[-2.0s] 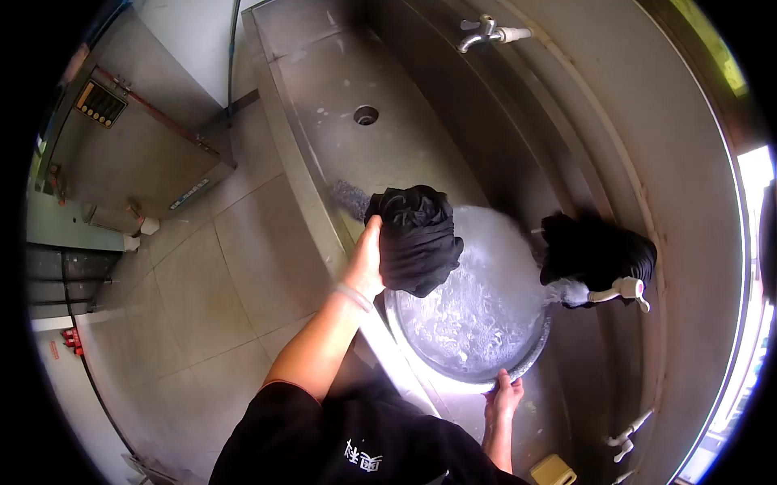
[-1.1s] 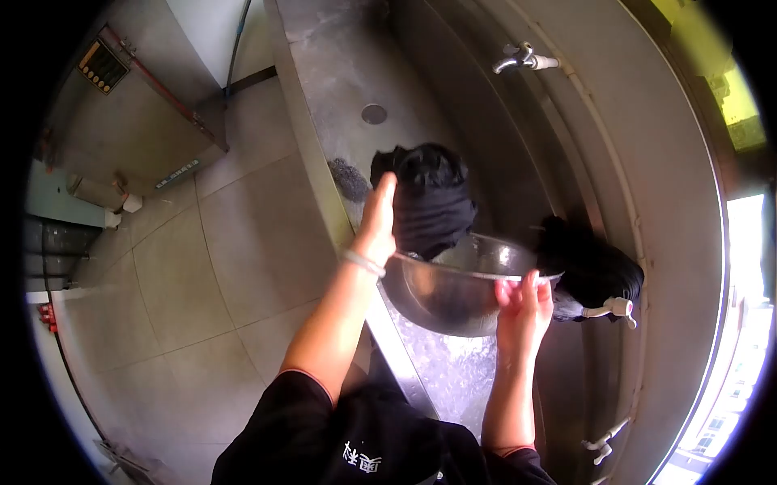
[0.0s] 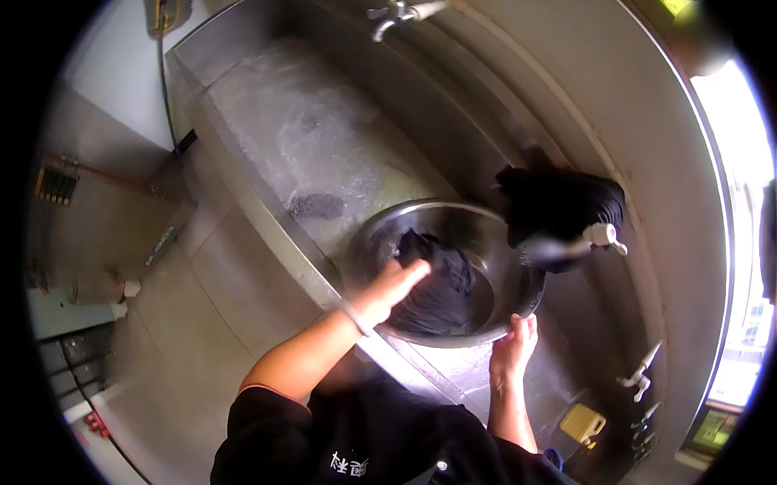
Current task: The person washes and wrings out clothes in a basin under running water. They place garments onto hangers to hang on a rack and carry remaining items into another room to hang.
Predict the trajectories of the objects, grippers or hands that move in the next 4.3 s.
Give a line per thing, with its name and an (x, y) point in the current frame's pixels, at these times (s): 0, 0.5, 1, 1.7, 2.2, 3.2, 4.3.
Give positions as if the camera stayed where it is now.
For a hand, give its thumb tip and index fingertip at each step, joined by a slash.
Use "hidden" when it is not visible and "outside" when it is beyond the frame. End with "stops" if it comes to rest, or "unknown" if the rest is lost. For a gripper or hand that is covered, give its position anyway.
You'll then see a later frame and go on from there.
round steel basin: (444, 273) (448, 297) (448, 293) (459, 290) stops
black garment with red trim: (430, 284) (479, 292) (479, 292) (479, 292) (479, 292) hidden hidden
plain black garment: (561, 212) (561, 212) (561, 212) (561, 212) (611, 200) (447, 287) (447, 287)
left hand: (427, 264)/(428, 272) (428, 333)/(436, 312) (413, 327)/(404, 314) (437, 312)/(441, 295) (416, 330)/(419, 322) (417, 339)/(418, 331) (416, 339)/(414, 332)
right hand: (514, 314)/(522, 318) (507, 349)/(519, 353) (500, 346)/(516, 348) (589, 246)/(636, 221) (660, 223)/(678, 192) (522, 282)/(529, 267) (621, 266)/(626, 260)

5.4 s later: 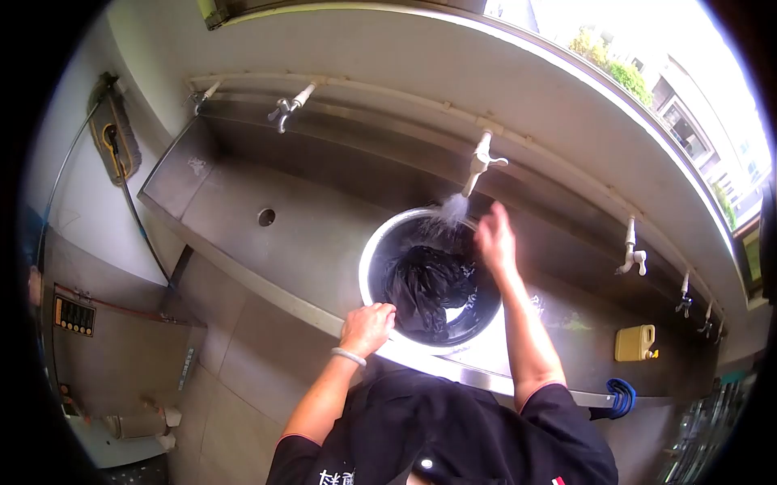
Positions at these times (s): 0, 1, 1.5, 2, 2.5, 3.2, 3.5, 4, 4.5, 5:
left hand: (392, 315)/(392, 310) (395, 322)/(392, 321) (398, 319)/(395, 317) (400, 315)/(397, 313) (395, 313)/(393, 311) (396, 313)/(394, 309) (394, 312)/(394, 308) (414, 317)/(403, 311) (415, 318)/(405, 311) (406, 317)/(404, 313)
right hand: (480, 226)/(490, 206) (489, 354)/(487, 352) (485, 355)/(484, 351) (611, 407)/(598, 409) (617, 425)/(622, 433) (486, 323)/(483, 295) (467, 328)/(469, 328) stops

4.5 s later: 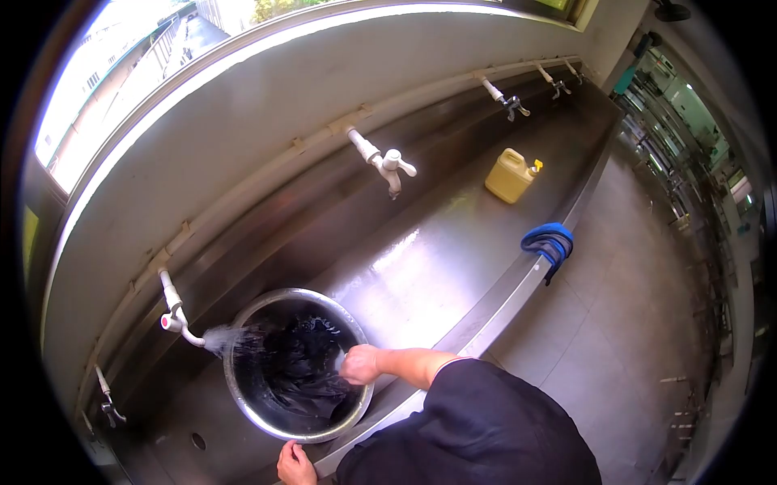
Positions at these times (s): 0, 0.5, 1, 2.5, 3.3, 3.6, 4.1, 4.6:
plain black garment: (303, 367) (303, 367) (303, 367) (303, 367) (302, 373) (315, 366) (316, 361) (283, 383)
left hand: (298, 445)/(292, 441) (295, 446)/(294, 442) (295, 446)/(293, 442) (299, 445)/(300, 443) (278, 402)/(259, 389) (299, 380)/(271, 375) (281, 363)/(268, 360) (261, 380)/(274, 374)
right hand: (350, 379)/(354, 375) (351, 379)/(354, 374) (350, 379)/(353, 373) (362, 372)/(358, 370) (288, 357)/(288, 338) (290, 375)/(273, 357) (275, 351)/(268, 335) (257, 434)/(243, 425)

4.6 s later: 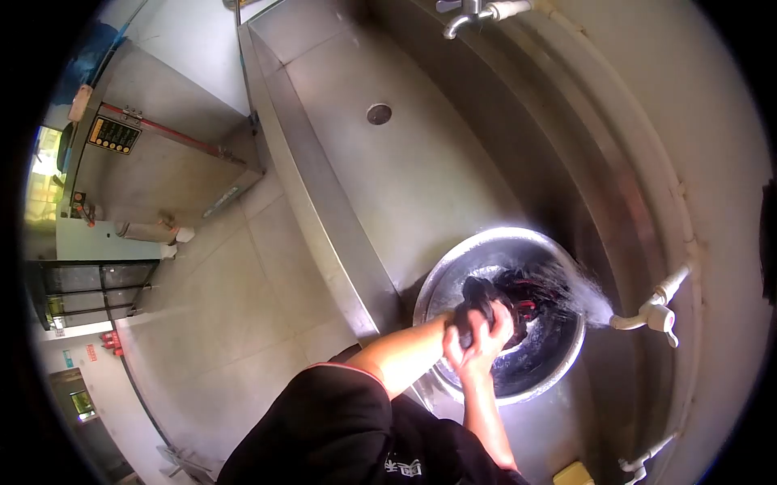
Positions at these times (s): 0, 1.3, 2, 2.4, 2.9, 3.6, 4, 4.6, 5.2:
plain black garment: (492, 309) (494, 318) (520, 342) (533, 315) (492, 314) (503, 338) (629, 344) (498, 308) (510, 311)
left hand: (506, 296)/(510, 312) (476, 310)/(500, 283) (478, 319)/(485, 310) (534, 267)/(542, 240) (476, 284)/(492, 265) (572, 346)/(563, 341) unknown
right hand: (458, 327)/(476, 312) (490, 313)/(516, 297) (561, 386)/(576, 376) (605, 348)/(610, 341) (497, 302)/(517, 290) (491, 332)/(514, 289) (509, 349)/(536, 303) (512, 309)/(533, 295) (546, 316)/(554, 297)

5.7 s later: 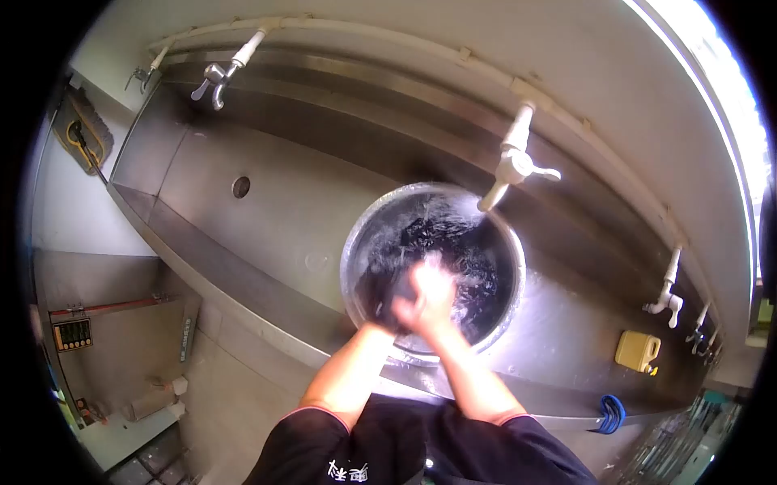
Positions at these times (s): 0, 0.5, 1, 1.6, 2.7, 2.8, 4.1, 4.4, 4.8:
plain black garment: (425, 279) (429, 261) (438, 270) (403, 308) (446, 309) (457, 315) (497, 326) (477, 346) (457, 315)
left hand: (404, 263)/(425, 257) (424, 266)/(396, 232) (417, 265)/(417, 236) (382, 247)/(417, 257) (420, 319)/(463, 326) (429, 322)/(472, 331) (480, 381)/(493, 341) (483, 387)/(500, 335) (475, 327)/(455, 286)
right hand: (394, 297)/(407, 282) (462, 248)/(463, 236) (461, 252)/(456, 241) (423, 383)/(407, 389) (479, 270)/(448, 233) (494, 267)/(467, 239) (571, 322)/(545, 262) (518, 312)/(505, 282) (453, 268)/(461, 262)

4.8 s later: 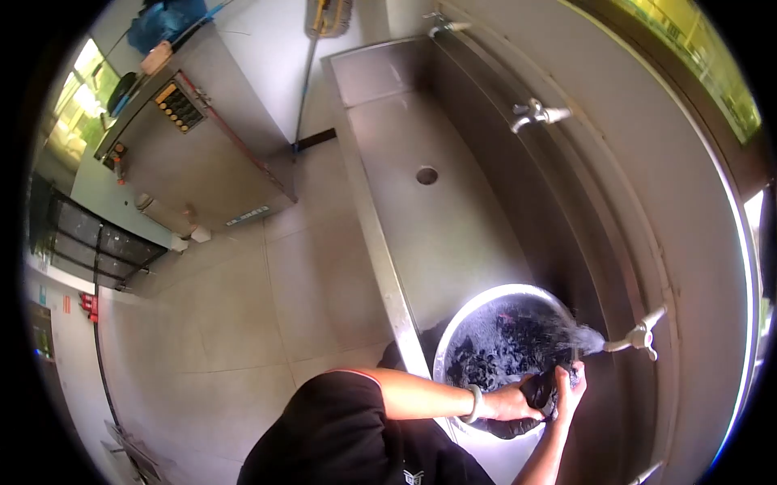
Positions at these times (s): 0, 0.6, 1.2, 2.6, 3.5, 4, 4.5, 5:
plain black garment: (532, 400) (551, 380) (267, 404) (139, 181) (161, 96) (171, 86) (188, 53) (188, 53)
thin pink wire hanger: hidden hidden hidden (277, 24) (277, 24) (279, 8) (330, 62) (300, 89)
left hand: (538, 415)/(542, 382) (518, 414)/(533, 346) (163, 334)/(170, 301) (134, 174)/(133, 162) (152, 109)/(151, 104) (162, 95)/(163, 88) (182, 55)/(184, 48) (171, 35)/(173, 29)
right hand: (559, 369)/(564, 369) (548, 414)/(565, 389) (393, 449)/(371, 444) (169, 172)/(155, 148) (221, 22)/(223, 20) (236, 5)/(242, 5) (250, 13)/(247, 16) (239, 43)/(236, 44)

